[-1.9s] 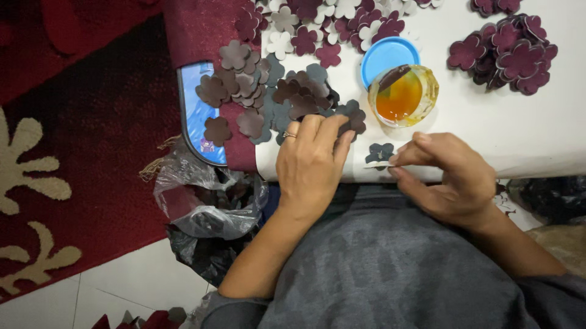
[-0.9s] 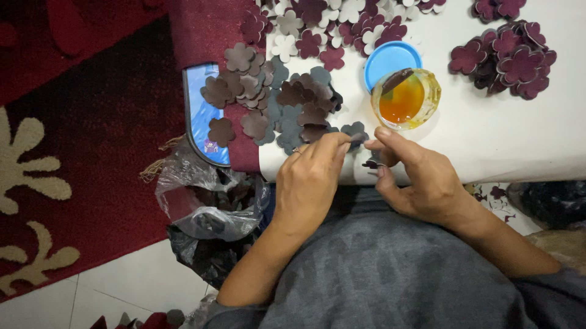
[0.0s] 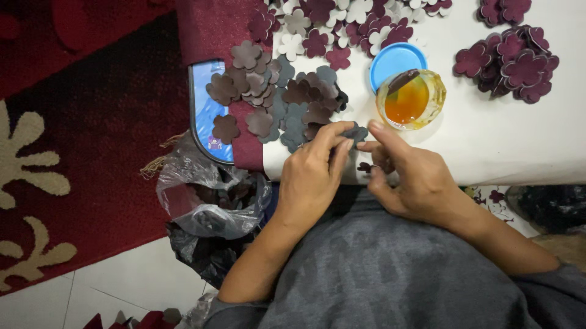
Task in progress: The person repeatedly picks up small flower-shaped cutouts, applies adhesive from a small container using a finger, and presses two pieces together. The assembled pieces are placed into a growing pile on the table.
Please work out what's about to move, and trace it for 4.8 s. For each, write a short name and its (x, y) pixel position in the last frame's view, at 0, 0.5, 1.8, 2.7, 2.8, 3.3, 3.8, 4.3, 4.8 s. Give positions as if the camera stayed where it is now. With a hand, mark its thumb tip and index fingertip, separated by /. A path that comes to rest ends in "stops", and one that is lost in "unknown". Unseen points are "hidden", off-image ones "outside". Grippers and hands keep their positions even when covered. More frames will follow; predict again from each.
maroon flower cutout with white backing: (365, 167) (366, 166) (381, 166) (393, 169) (392, 168) (376, 176) (372, 174) (370, 172) (371, 168)
brown flower cutout with gray backing: (355, 134) (354, 134) (357, 134) (362, 161) (363, 163) (368, 172) (369, 173) (369, 172) (371, 169)
left hand: (350, 144)/(347, 124) (352, 160)/(346, 136) (345, 154)/(342, 133) (345, 152)/(358, 135) (345, 150)/(363, 134) (344, 151)/(362, 128) (343, 155)/(356, 127) (360, 162)/(355, 121) (365, 176)/(345, 118)
right hand: (374, 168)/(376, 121) (374, 166)/(381, 109) (396, 165)/(431, 106) (413, 172)/(455, 86) (411, 166)/(449, 81) (395, 174)/(419, 86) (387, 173)/(421, 89) (385, 173)/(422, 92) (392, 175)/(428, 92)

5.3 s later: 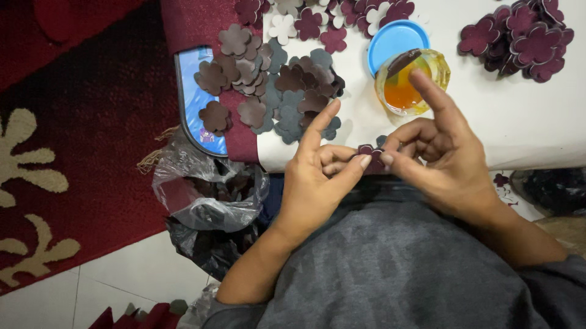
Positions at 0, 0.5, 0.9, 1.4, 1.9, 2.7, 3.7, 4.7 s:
maroon flower cutout with white backing: (370, 158) (372, 162) (376, 157) (375, 158) (462, 89) hidden hidden hidden
brown flower cutout with gray backing: (370, 159) (372, 162) (376, 158) (375, 159) (462, 90) hidden hidden hidden
maroon flower cutout with white backing: (332, 38) (332, 38) (332, 38) (332, 38) (332, 38) (332, 38) (338, 29) (376, 134)
left hand: (363, 160)/(334, 103) (364, 162)/(333, 103) (353, 153)/(328, 104) (369, 169)/(334, 104) (357, 165)/(330, 109) (319, 85)/(318, 66) (326, 41)/(320, 36) (361, 132)/(340, 83)
right hand: (392, 158)/(419, 72) (385, 163)/(407, 78) (390, 156)/(417, 74) (386, 164)/(409, 83) (482, 93)/(565, 36) (422, 108)/(440, 76) (384, 127)/(406, 90) (394, 148)/(377, 137)

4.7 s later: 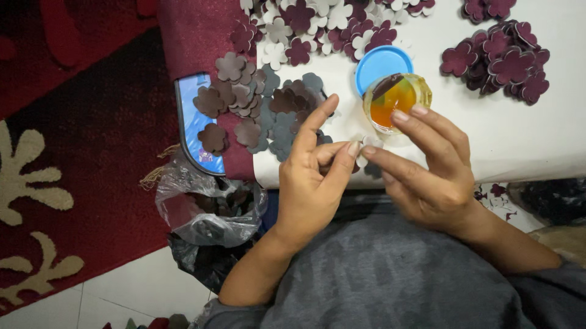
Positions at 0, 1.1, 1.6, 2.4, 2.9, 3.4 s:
maroon flower cutout with white backing: (367, 150) (364, 175) (363, 164) (353, 183) (366, 179) (372, 177)
brown flower cutout with gray backing: (304, 138) (304, 138) (306, 134) (327, 149) (353, 163) (356, 177)
left hand: (353, 148)/(332, 101) (343, 161)/(340, 146) (316, 142)/(305, 122) (322, 143)/(321, 129) (345, 162)/(345, 125) (350, 171)/(347, 127)
right hand: (387, 163)/(369, 152) (387, 177)/(402, 145) (380, 163)/(391, 132) (368, 183)/(367, 138) (387, 178)/(392, 113) (391, 173)/(397, 106)

